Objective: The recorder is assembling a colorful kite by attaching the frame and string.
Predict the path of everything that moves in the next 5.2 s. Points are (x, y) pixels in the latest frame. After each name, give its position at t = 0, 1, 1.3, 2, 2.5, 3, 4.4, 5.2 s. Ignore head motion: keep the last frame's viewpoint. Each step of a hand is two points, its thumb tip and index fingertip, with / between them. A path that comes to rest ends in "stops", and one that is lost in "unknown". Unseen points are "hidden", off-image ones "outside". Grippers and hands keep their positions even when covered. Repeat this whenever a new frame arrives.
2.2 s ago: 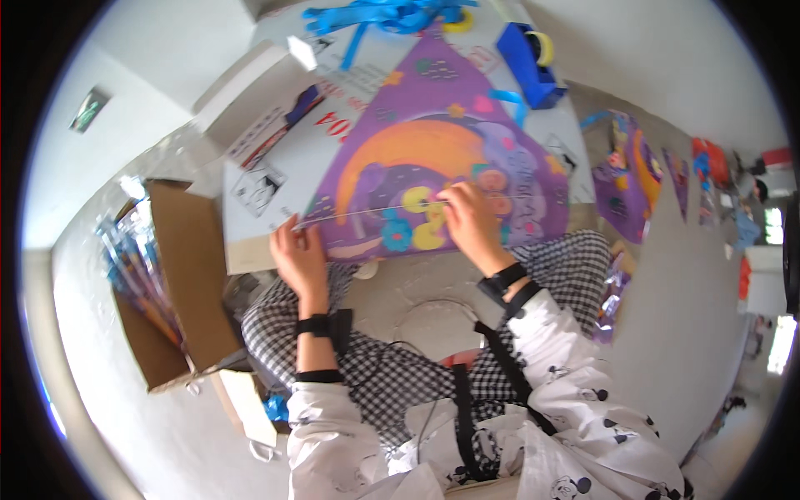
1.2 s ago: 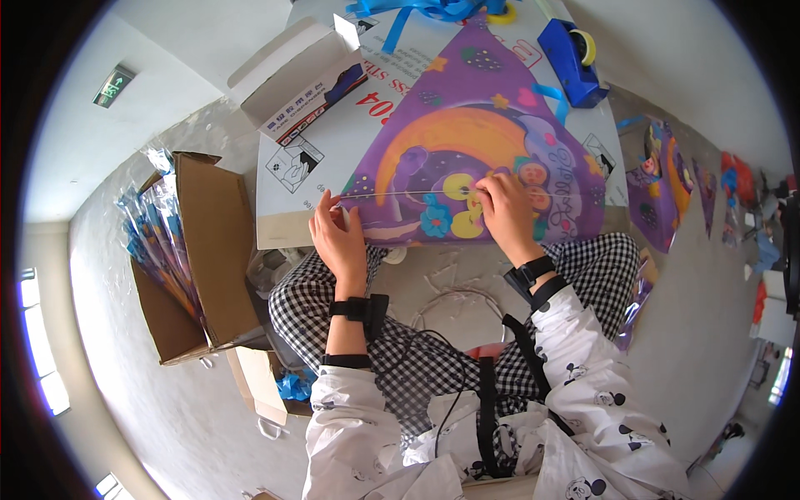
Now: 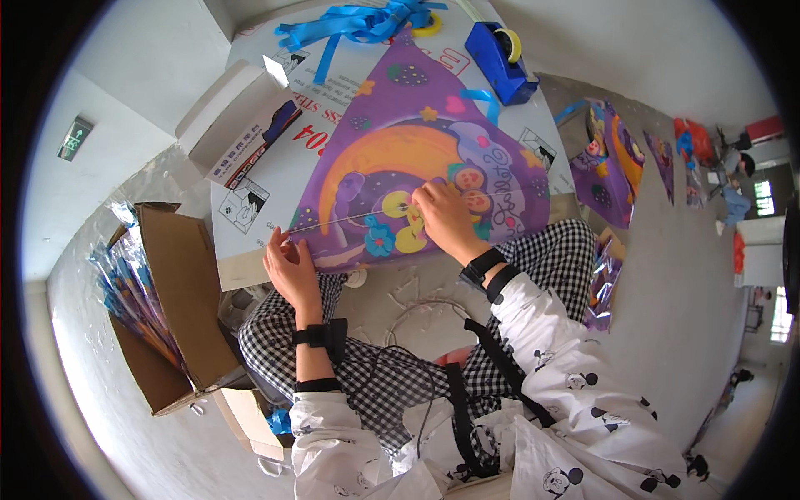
right hand: (423, 203)/(420, 202) (426, 204)/(421, 200) (424, 205)/(419, 200) (405, 208)/(404, 203) (405, 209)/(404, 205) (418, 208)/(412, 200) (512, 180)/(514, 158) (512, 62)/(509, 71)

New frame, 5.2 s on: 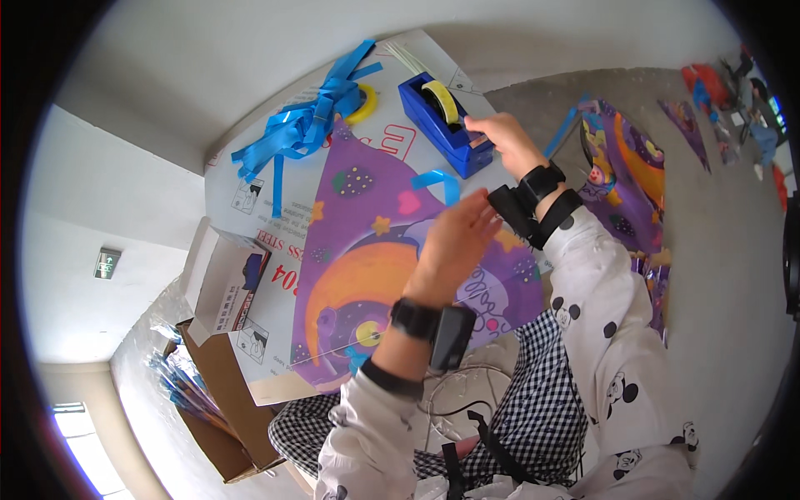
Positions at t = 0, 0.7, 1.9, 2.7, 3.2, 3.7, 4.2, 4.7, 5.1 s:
long clear tape strip: (462, 121) (529, 206) (550, 234) (437, 406) (366, 451) (372, 360) (396, 322) stops
left hand: (475, 198)/(488, 190) (463, 158)/(476, 149) (473, 137)/(482, 145) (212, 357)/(201, 320) (251, 461)/(249, 451) (273, 374)/(273, 375) (299, 357)/(302, 362) (306, 355)/(304, 358) (310, 354)/(308, 357)
right hand: (461, 118)/(463, 127) (576, 264)/(573, 270) (600, 346)/(600, 357) (589, 402)/(594, 396) (521, 410)/(525, 398) (507, 320)/(511, 319) (506, 271)/(511, 258) stops

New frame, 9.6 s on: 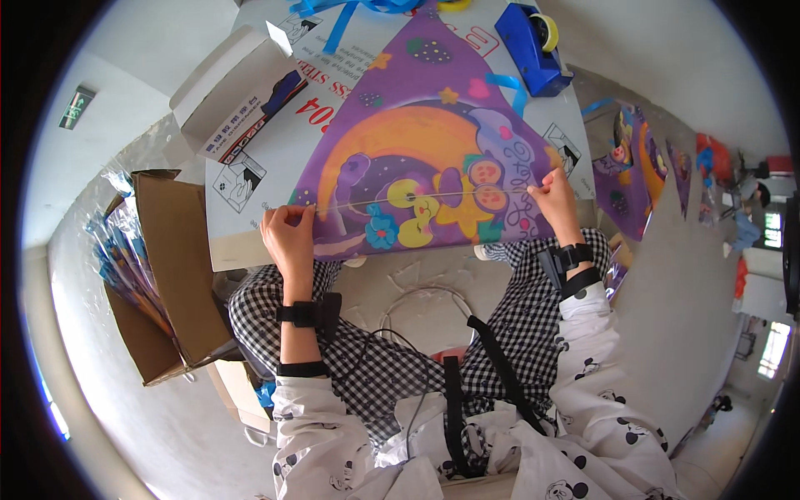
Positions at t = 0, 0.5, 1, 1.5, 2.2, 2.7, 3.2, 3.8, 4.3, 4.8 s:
left hand: (310, 209)/(302, 214) (315, 208)/(306, 213) (317, 208)/(309, 213) (317, 208)/(308, 212) (320, 206)/(311, 210) (317, 207)/(309, 214) (299, 208)/(283, 200) (346, 217)/(321, 188) (300, 207)/(279, 194) (288, 215)/(270, 203)
right hand: (530, 188)/(546, 181) (533, 188)/(549, 187) (452, 167)/(429, 167) (520, 176)/(490, 172) (346, 175)/(328, 178) (464, 173)/(439, 169) (425, 174)/(402, 168) (574, 190)/(550, 179) (583, 70)/(583, 70) (567, 60)/(560, 61)

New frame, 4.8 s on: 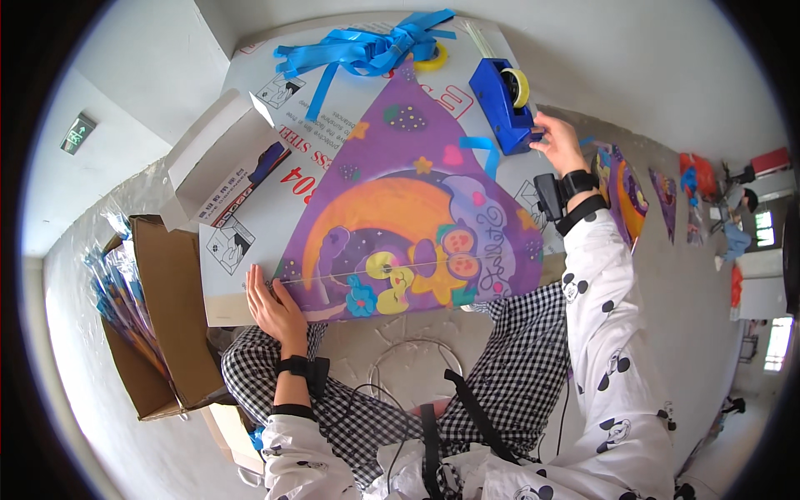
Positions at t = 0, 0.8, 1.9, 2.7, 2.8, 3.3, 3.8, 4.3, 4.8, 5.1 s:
short clear tape strip: (532, 115) (539, 137) (394, 259) (289, 289) (290, 286) (286, 284) (294, 281) (293, 276) stops
left hand: (275, 279)/(258, 267) (274, 281)/(258, 268) (253, 277)/(279, 266) (265, 274)/(305, 295) (275, 278)/(302, 289) (272, 279)/(275, 276) (266, 276)/(272, 276) (279, 272)/(278, 272) stops
right hand: (538, 112)/(532, 113) (550, 149)/(549, 154) (408, 246)/(404, 247) (294, 291)/(301, 288) (297, 290)/(304, 286) (298, 282)/(295, 270) (303, 274)/(312, 248) (302, 268)/(312, 269) stops

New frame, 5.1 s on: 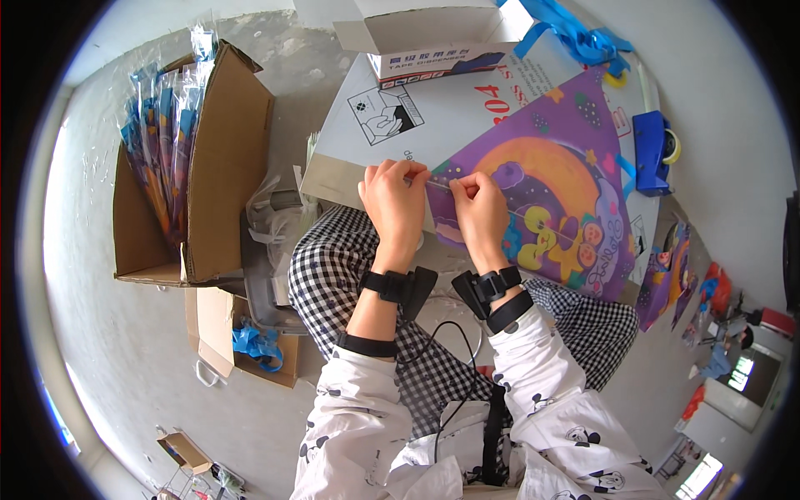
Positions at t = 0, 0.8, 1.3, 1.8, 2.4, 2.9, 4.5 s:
short clear tape strip: (439, 182) (438, 181) (439, 181) (432, 181) (430, 182) (435, 184) (424, 174)
left hand: (424, 175)/(420, 173) (424, 175)/(420, 174) (417, 175)/(420, 169) (417, 176)/(421, 169) (415, 172)/(420, 166) (425, 172)/(429, 166) (414, 170)/(410, 150)
right hand: (454, 183)/(463, 190) (452, 184)/(465, 183) (458, 185)/(469, 181) (439, 207)/(434, 196) (435, 206)/(428, 192) (434, 211)/(427, 193) (440, 179)/(438, 174)

